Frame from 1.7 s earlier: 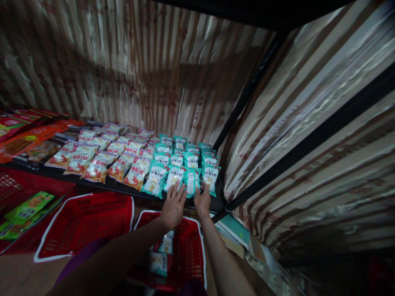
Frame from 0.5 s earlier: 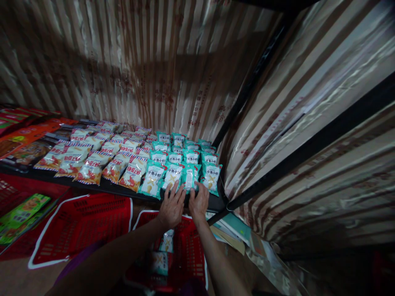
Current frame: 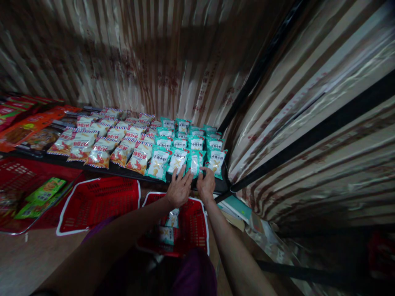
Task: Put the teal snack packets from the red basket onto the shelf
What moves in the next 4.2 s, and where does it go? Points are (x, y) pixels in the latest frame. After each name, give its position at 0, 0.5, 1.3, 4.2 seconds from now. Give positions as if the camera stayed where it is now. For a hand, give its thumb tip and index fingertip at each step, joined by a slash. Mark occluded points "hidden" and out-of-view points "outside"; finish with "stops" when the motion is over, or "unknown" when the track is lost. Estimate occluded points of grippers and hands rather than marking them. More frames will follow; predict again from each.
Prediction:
teal snack packet: (165, 235) (165, 235) (165, 235) (172, 210)
left hand: (190, 188)/(194, 176) (188, 187)/(192, 177) (187, 187)/(191, 178) (161, 220)/(162, 226)
right hand: (201, 174)/(200, 169) (201, 174)/(199, 169) (200, 174)/(199, 168) (185, 212)/(182, 212)

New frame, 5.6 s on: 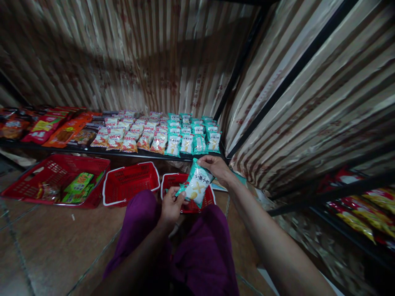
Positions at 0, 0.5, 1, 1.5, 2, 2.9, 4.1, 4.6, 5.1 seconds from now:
teal snack packet: (196, 185) (195, 186) (192, 187) (179, 178) (179, 179) (181, 180) (185, 185) (182, 188) (185, 182)
left hand: (188, 191)/(183, 192) (184, 192)/(184, 187) (185, 190)/(187, 186) (173, 182)/(173, 178) (179, 183)/(174, 176) (183, 185)/(174, 177) (179, 167)/(177, 168) (181, 167)/(178, 167) (177, 161)/(178, 162)
right hand: (196, 162)/(199, 164) (190, 164)/(193, 165) (184, 164)/(187, 167) (202, 174)/(200, 175) (187, 188)/(191, 187) (186, 195)/(189, 191) (195, 199)/(198, 198) (193, 200)/(196, 200) (197, 196)/(200, 196)

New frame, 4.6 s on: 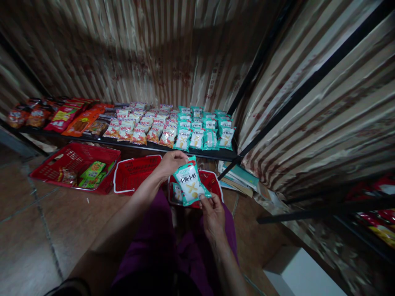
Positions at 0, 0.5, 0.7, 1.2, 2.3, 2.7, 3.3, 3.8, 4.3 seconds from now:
teal snack packet: (191, 183) (194, 177) (198, 175) (209, 171) (203, 182) (202, 184) (204, 183) (199, 173) (197, 174)
left hand: (190, 161)/(188, 161) (187, 155)/(187, 156) (190, 154)/(191, 155) (205, 159)/(202, 157) (205, 170)/(205, 166) (205, 169)/(205, 168) (205, 178)/(205, 174) (195, 173)/(195, 171) (194, 173)/(194, 172)
right hand: (201, 195)/(204, 196) (206, 192)/(208, 192) (209, 192)/(212, 193) (214, 193)/(212, 193) (217, 165)/(216, 169) (215, 164)/(216, 168) (214, 160)/(215, 165) (210, 167)/(209, 167) (205, 171)/(204, 169)

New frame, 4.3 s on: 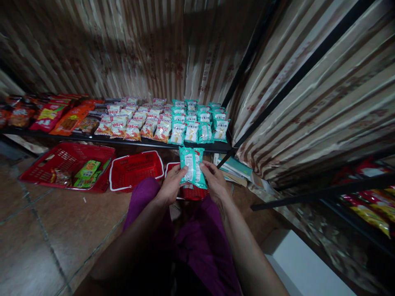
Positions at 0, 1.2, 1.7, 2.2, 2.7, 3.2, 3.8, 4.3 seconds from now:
teal snack packet: (193, 167) (186, 164) (188, 162) (188, 160) (189, 161) (195, 164) (197, 167) (200, 168)
left hand: (189, 166)/(190, 166) (187, 163)/(184, 164) (189, 168)/(182, 160) (189, 171)/(184, 161) (193, 179)/(194, 164) (186, 176)/(187, 165) (192, 177)/(189, 174) (196, 177)/(190, 175)
right hand: (200, 164)/(200, 162) (191, 177)/(205, 164) (193, 177)/(200, 158) (193, 179)/(195, 160) (200, 180)/(192, 167) (197, 177)/(197, 169) (202, 173)/(200, 171) (204, 174)/(202, 173)

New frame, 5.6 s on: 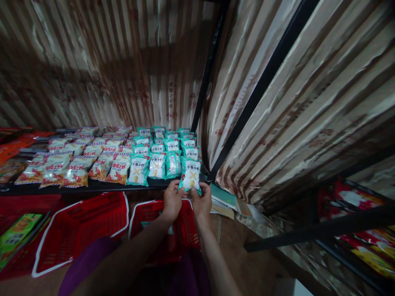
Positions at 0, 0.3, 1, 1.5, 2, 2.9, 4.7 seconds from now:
teal snack packet: (191, 176) (192, 165) (194, 163) (195, 163) (196, 163) (194, 160) (195, 158)
left hand: (185, 186)/(181, 182) (187, 177)/(184, 172) (191, 176)/(189, 173) (189, 174)/(191, 168) (192, 170)/(193, 165) (191, 167)/(194, 164) unknown
right hand: (194, 188)/(198, 184) (193, 181)/(199, 172) (195, 180)/(200, 170) (193, 180)/(199, 172) (191, 179)/(197, 169) (193, 166)/(201, 156) (190, 160)/(203, 155)

